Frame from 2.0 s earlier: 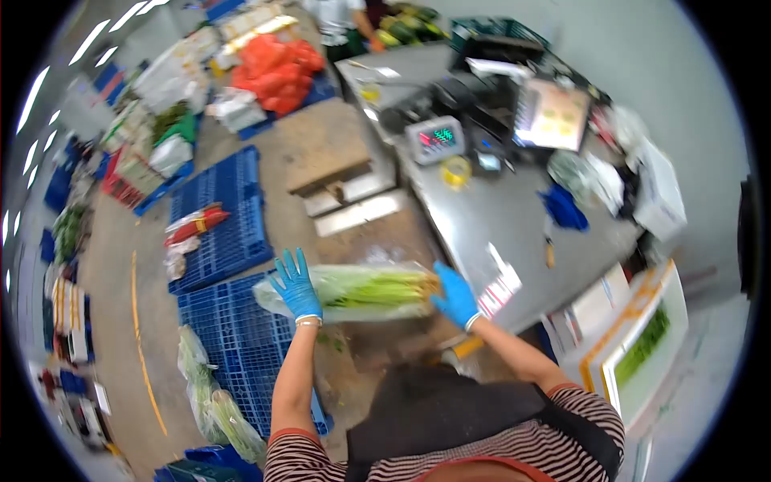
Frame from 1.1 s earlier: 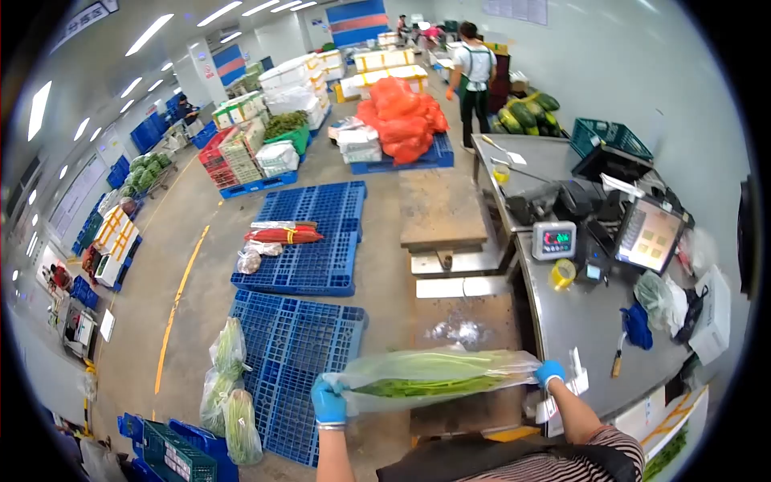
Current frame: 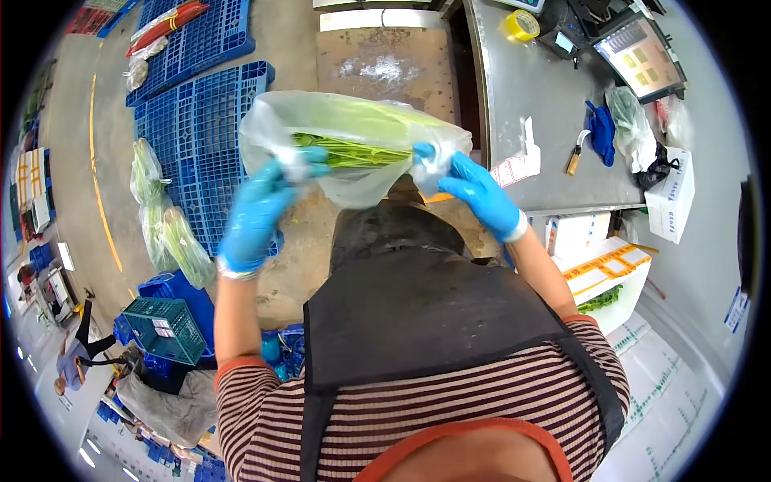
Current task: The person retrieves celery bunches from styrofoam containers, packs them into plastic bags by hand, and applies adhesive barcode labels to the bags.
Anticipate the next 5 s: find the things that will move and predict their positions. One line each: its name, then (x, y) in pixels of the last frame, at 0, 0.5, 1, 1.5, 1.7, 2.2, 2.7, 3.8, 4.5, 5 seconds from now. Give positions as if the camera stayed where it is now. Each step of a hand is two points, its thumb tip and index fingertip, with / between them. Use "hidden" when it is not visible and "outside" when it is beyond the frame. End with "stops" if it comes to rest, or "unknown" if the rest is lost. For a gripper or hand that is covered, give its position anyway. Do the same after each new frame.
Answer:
clear plastic bag of celery: (353, 142) (346, 146) (334, 151) (366, 143) (378, 142) (391, 136) (402, 140) (402, 140) (402, 140) (378, 147)
strip of red-and-white labels: (517, 165) (517, 165) (517, 165) (517, 165) (517, 165) (517, 165) (509, 171) (533, 179) (545, 177) (539, 178)
single adhesive barcode label: hidden hidden hidden hidden hidden hidden hidden hidden (615, 180) (435, 81)
left hand: (300, 181)/(311, 155) (373, 172)/(380, 142) (360, 163)/(366, 170) (394, 155)/(392, 131) (403, 162)/(401, 137) (406, 157)/(391, 156) (508, 172)/(513, 147) (538, 177)/(535, 171) (543, 172)/(538, 158) (391, 197)/(377, 181)
right hand: (443, 176)/(427, 160) (377, 164)/(380, 163) (416, 134)/(418, 138) (403, 157)/(390, 147) (395, 161)/(390, 152) (406, 122)/(407, 110) (539, 161)/(550, 159) (591, 175)/(589, 173) (620, 188)/(616, 187) (440, 94)/(436, 88)

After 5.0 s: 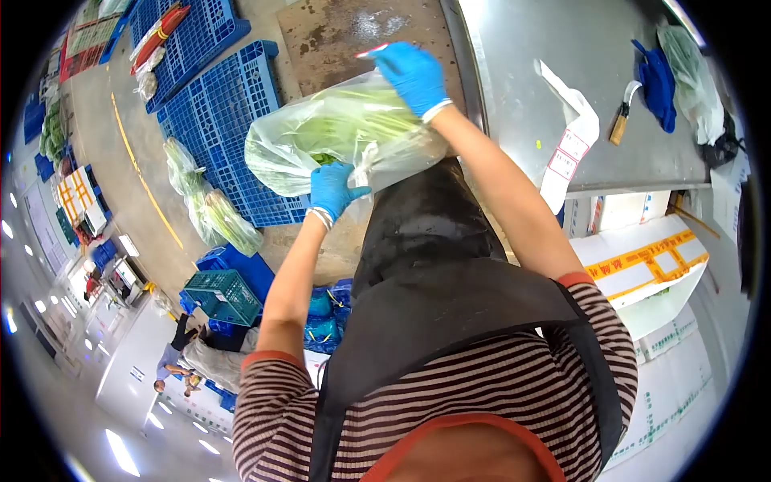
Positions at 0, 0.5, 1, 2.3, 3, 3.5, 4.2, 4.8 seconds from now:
clear plastic bag of celery: (345, 135) (338, 141) (302, 220) (218, 189) stops
single adhesive barcode label: (372, 51) (314, 157) (282, 234) hidden hidden hidden hidden hidden
left hand: (366, 190)/(351, 172) (361, 186)/(351, 183) (259, 273)/(257, 266) (352, 268)/(356, 256) (520, 280)/(525, 270) (661, 197)/(662, 194) (673, 156)/(680, 146) (676, 163)/(683, 151)
right hand: (383, 66)/(377, 58) (363, 152)/(350, 117) (294, 251)/(291, 237) (404, 320)/(416, 306) (600, 327)/(597, 322) (653, 322)/(658, 316) (681, 172)/(676, 173) (678, 211)/(677, 213)

